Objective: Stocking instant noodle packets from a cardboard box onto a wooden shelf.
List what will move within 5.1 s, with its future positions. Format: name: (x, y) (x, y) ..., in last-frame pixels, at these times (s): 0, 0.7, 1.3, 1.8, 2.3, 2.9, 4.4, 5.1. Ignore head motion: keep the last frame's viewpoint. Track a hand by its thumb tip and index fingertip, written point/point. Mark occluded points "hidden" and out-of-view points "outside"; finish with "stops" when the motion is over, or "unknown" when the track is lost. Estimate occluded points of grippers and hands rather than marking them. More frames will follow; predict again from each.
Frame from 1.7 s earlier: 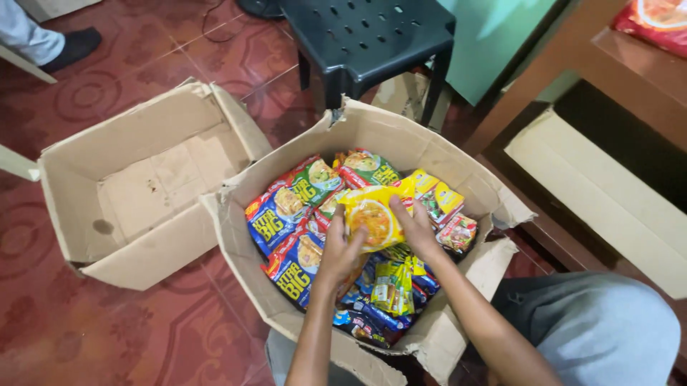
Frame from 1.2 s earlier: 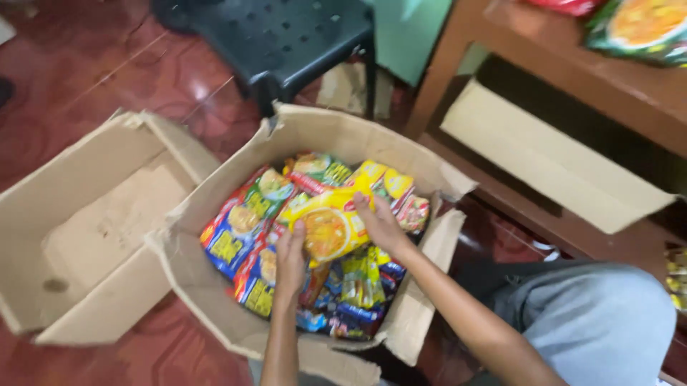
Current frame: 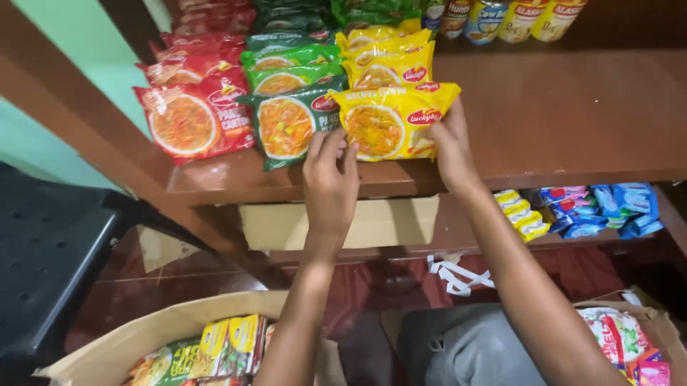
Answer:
yellow Lucky Me noodle packet: (395, 121) (389, 103) (389, 105) (389, 114) stops
left hand: (357, 143)/(349, 131) (360, 130)/(349, 124) (323, 143)/(290, 121) (323, 152)/(290, 133) (299, 207)/(258, 194) outside outside outside
right hand: (429, 117)/(428, 88) (411, 117)/(429, 91) (401, 116)/(427, 95) (397, 129)/(421, 95) (434, 102)/(444, 85) (225, 251)/(225, 236) outside outside/(207, 376)

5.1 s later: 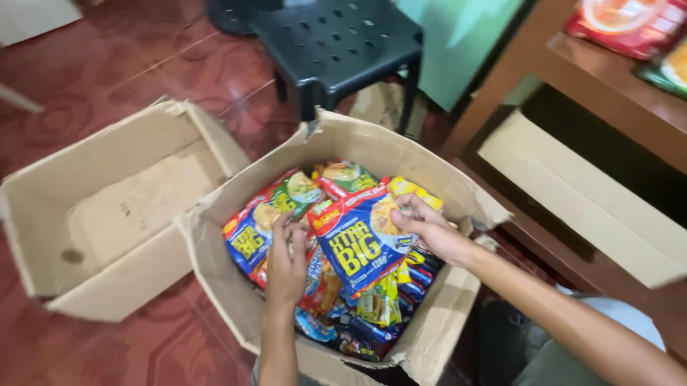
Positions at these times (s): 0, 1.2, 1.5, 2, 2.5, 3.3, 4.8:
blue Xtra Big noodle packet: (361, 238) outside outside outside outside outside hidden
left hand: (296, 229)/(294, 212) (599, 231)/(592, 225) outside outside outside outside (277, 230)/(269, 226)
right hand: (396, 215)/(394, 210) outside/(675, 235) outside outside outside outside (327, 244)/(325, 239)

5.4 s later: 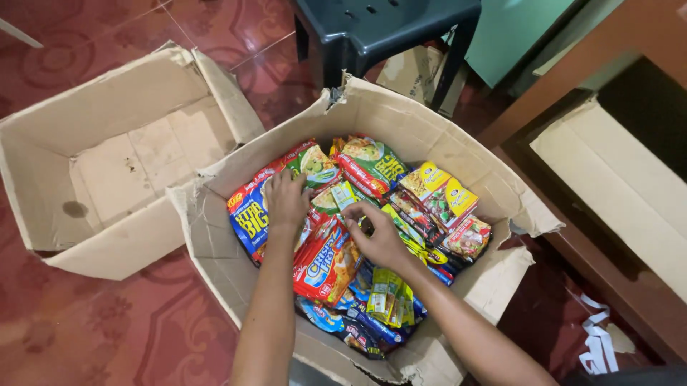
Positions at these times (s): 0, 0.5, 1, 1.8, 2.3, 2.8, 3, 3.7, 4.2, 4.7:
green Xtra Big noodle packet: (312, 167) (343, 159) (358, 175) (434, 221) (611, 228) outside outside outside outside outside
left hand: (310, 192)/(304, 177) (319, 184)/(326, 168) (325, 165)/(313, 155) (395, 205)/(397, 216) (560, 200)/(553, 208) outside outside outside outside outside
right hand: (347, 221)/(345, 214) (378, 189)/(362, 177) (391, 175)/(366, 171) (471, 204)/(447, 199) outside/(650, 193) outside outside outside outside outside

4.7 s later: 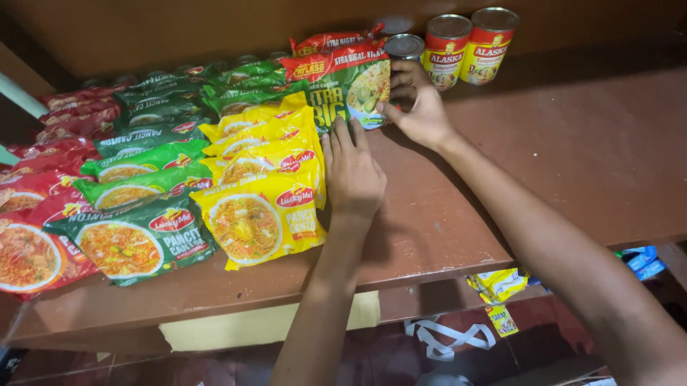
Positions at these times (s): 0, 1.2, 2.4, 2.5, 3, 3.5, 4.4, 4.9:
green Xtra Big noodle packet: (341, 89) hidden hidden hidden hidden hidden (350, 112) (350, 112)
green Xtra Big noodle packet: outside outside outside outside outside outside outside (292, 323)
left hand: (370, 157)/(350, 117) outside outside outside outside outside outside (239, 369)/(239, 332)
right hand: (379, 107)/(391, 68) outside outside outside outside outside outside (334, 275)/(323, 292)

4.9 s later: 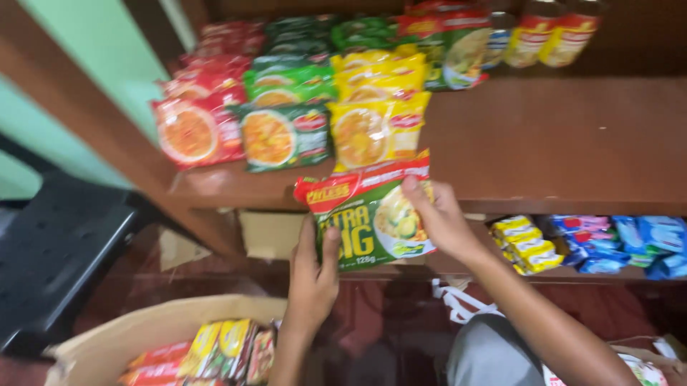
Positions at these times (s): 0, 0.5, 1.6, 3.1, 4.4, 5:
green Xtra Big noodle packet: (368, 214) (512, 59) (460, 52) hidden hidden hidden
left hand: (333, 229)/(328, 212) (479, 136)/(459, 85) (464, 112)/(450, 76) outside outside outside
right hand: (409, 182)/(391, 201) (531, 55)/(505, 77) (473, 70)/(505, 31) outside outside outside

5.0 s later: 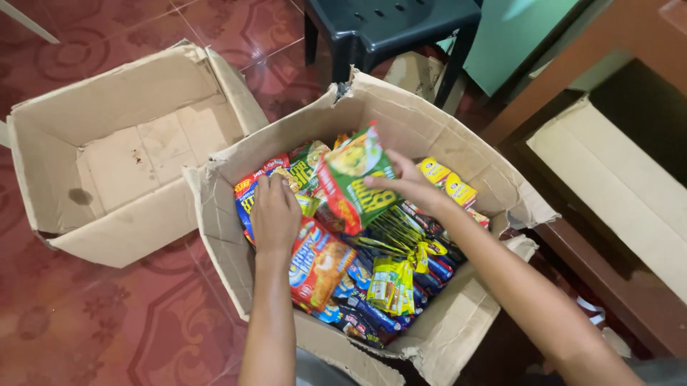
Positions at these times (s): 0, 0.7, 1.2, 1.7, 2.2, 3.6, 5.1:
green Xtra Big noodle packet: (356, 179) (392, 199) (406, 192) (393, 188) (480, 211) outside hidden
left hand: (286, 183)/(284, 182) (364, 200)/(363, 185) (334, 180)/(349, 169) (382, 207)/(368, 184) (445, 214)/(437, 197) outside unknown
right hand: (367, 182)/(367, 158) (414, 188)/(406, 161) (431, 183)/(417, 160) (433, 177)/(422, 167) (537, 165)/(502, 162) outside unknown

